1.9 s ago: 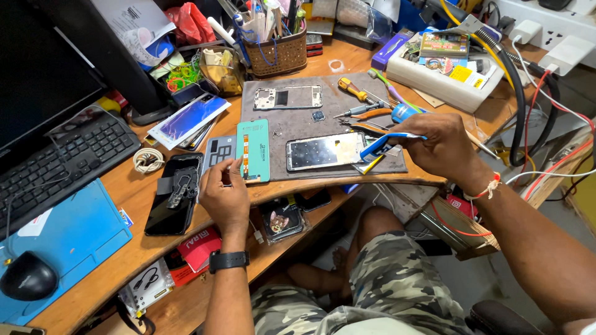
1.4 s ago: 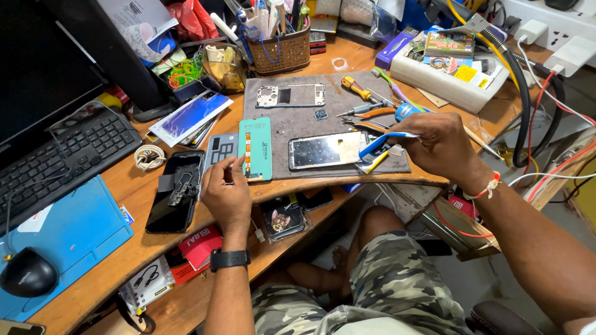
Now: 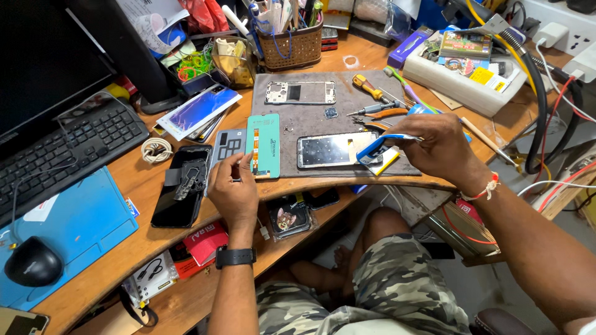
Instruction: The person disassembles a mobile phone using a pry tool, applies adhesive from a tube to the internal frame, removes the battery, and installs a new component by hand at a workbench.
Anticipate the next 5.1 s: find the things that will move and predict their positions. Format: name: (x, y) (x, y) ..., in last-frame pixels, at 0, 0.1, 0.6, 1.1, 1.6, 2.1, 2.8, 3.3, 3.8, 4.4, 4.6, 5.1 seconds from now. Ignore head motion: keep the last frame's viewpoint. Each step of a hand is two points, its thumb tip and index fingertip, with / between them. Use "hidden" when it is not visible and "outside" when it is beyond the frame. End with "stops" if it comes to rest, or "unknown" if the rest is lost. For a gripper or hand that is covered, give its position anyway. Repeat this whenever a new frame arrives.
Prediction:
blue and white glue tube: (379, 145) (378, 145) (372, 146) (365, 147) (360, 147) (356, 148) (348, 148) (341, 148) (335, 149) (329, 149) (328, 149) (323, 149)
right hand: (397, 140)/(387, 134) (396, 140)/(387, 133) (392, 141)/(381, 134) (384, 140)/(374, 131) (376, 141)/(370, 131) (367, 143)/(365, 131) (360, 142)/(356, 133) (355, 142)/(347, 135) (355, 140)/(342, 133) (348, 141)/(336, 136) (347, 140)/(335, 137) (336, 142)/(329, 137)

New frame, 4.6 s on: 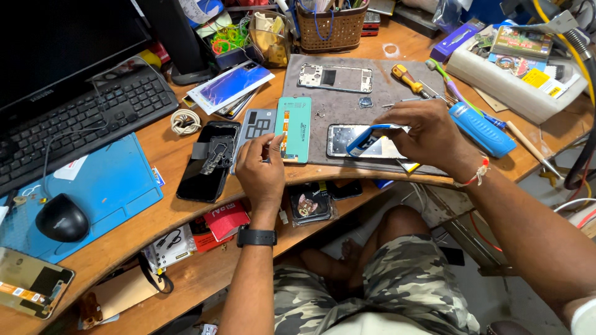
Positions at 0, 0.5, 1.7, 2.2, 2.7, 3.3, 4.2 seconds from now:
blue and white glue tube: (367, 138) (362, 136) (348, 137) (345, 135) (343, 132) (345, 129) (357, 113)
right hand: (388, 130)/(376, 125) (377, 131)/(370, 125) (369, 130)/(357, 123) (362, 129)/(354, 122) (357, 129)/(353, 119) (357, 124)/(353, 116) (381, 105)/(372, 101)

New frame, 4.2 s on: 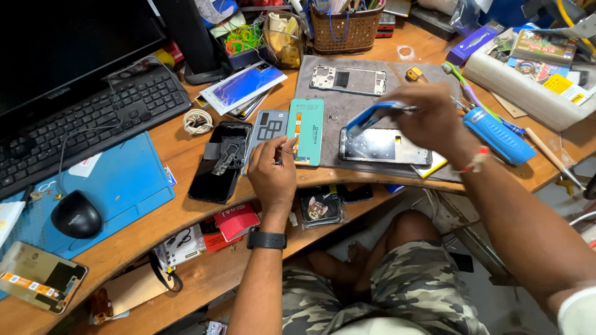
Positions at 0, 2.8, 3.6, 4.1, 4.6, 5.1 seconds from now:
blue and white glue tube: (370, 115) hidden (428, 274) (430, 287) (430, 286) (406, 279)
small white glue cap: hidden (279, 136) (379, 246) (387, 258) (386, 260) (385, 264)
left hand: (293, 140)/(285, 138) (284, 136)/(277, 134) (369, 233)/(372, 235) (379, 245)/(381, 248) (383, 248)/(379, 248) (382, 256)/(383, 251)

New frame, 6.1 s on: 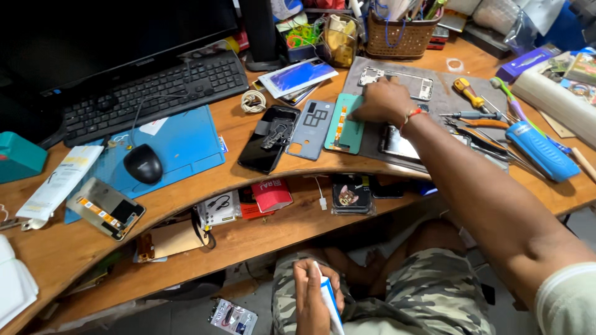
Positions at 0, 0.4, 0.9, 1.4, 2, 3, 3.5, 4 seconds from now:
blue and white glue tube: (331, 302) (326, 301) (336, 299) (350, 293) hidden (193, 160) stops
small white glue cap: (316, 266) (314, 268) (328, 261) (343, 254) hidden (209, 131) stops
phone screen with green backing: (346, 124) (350, 124) (417, 255) (439, 283) (471, 268) (571, 178) (528, 164) (530, 165)
phone body with metal frame: (402, 143) (402, 143) (402, 143) (402, 143) (402, 143) (402, 143) (432, 145) (449, 129)
left hand: (313, 267)/(318, 267) (304, 267)/(316, 263) (321, 258)/(326, 267) (344, 252)/(340, 256) (215, 142)/(220, 152) (368, 134)/(364, 146) (379, 127)/(375, 148) (396, 114)/(409, 116)
right hand: (349, 119)/(368, 98) (354, 115)/(376, 101) (419, 217)/(406, 206) (474, 284)/(426, 265) (512, 265)/(462, 246) outside/(555, 158) (554, 157)/(514, 147) (556, 158)/(517, 147)

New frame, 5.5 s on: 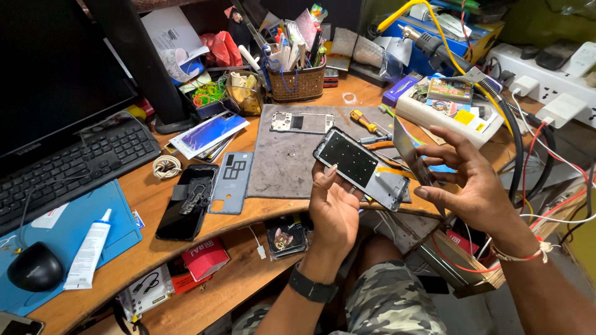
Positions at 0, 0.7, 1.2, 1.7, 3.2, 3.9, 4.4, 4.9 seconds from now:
phone screen with green backing: (415, 163) (390, 163) (384, 164) (362, 176) (349, 192) (349, 198) (348, 200) (342, 198)
phone body with metal frame: (361, 169) (357, 171) (353, 177) (357, 181) (347, 197) (346, 202) (347, 204) (342, 201)
left hand: (330, 172)/(332, 153) (296, 171)/(330, 144) (293, 176)/(329, 150) (300, 186)/(335, 156) (319, 182)/(319, 164) (315, 182)/(323, 169) (315, 184)/(321, 171) (294, 185)/(301, 172)
right hand: (420, 196)/(433, 131) (391, 200)/(408, 130) (386, 201)/(401, 133) (362, 210)/(368, 158) (349, 227)/(349, 185) (348, 233)/(349, 192) (348, 238)/(350, 192) (395, 211)/(387, 201)

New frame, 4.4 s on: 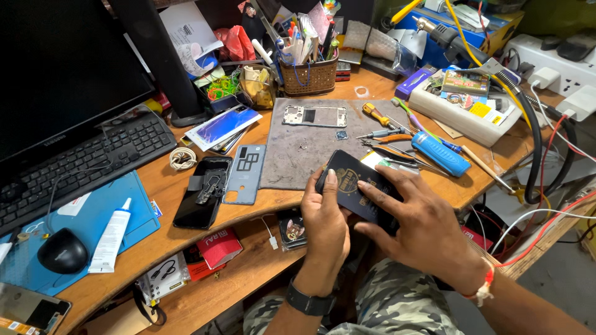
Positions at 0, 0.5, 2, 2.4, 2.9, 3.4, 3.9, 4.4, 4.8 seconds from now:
phone screen with green backing: (361, 190) (355, 188) (369, 209) (367, 183) (354, 195) (348, 170) (318, 165) (306, 175) (319, 167)
phone body with metal frame: (360, 192) (355, 190) (369, 210) (367, 184) (354, 192) (348, 167) (318, 163) (306, 173) (319, 164)
left hand: (328, 173)/(334, 162) (307, 174)/(315, 162) (349, 186)/(338, 171) (366, 195)/(342, 184) (348, 196)/(349, 187) (320, 163)/(324, 160) (278, 166)/(257, 154) (279, 162)/(265, 153) (291, 156)/(277, 149)
right hand: (361, 226)/(363, 181) (408, 201)/(400, 191) (386, 203)/(379, 200) (384, 194)/(385, 184) (388, 220)/(393, 198) (365, 156)/(355, 136) (330, 154)/(309, 130) (360, 147)/(365, 129) (372, 176)/(385, 141)

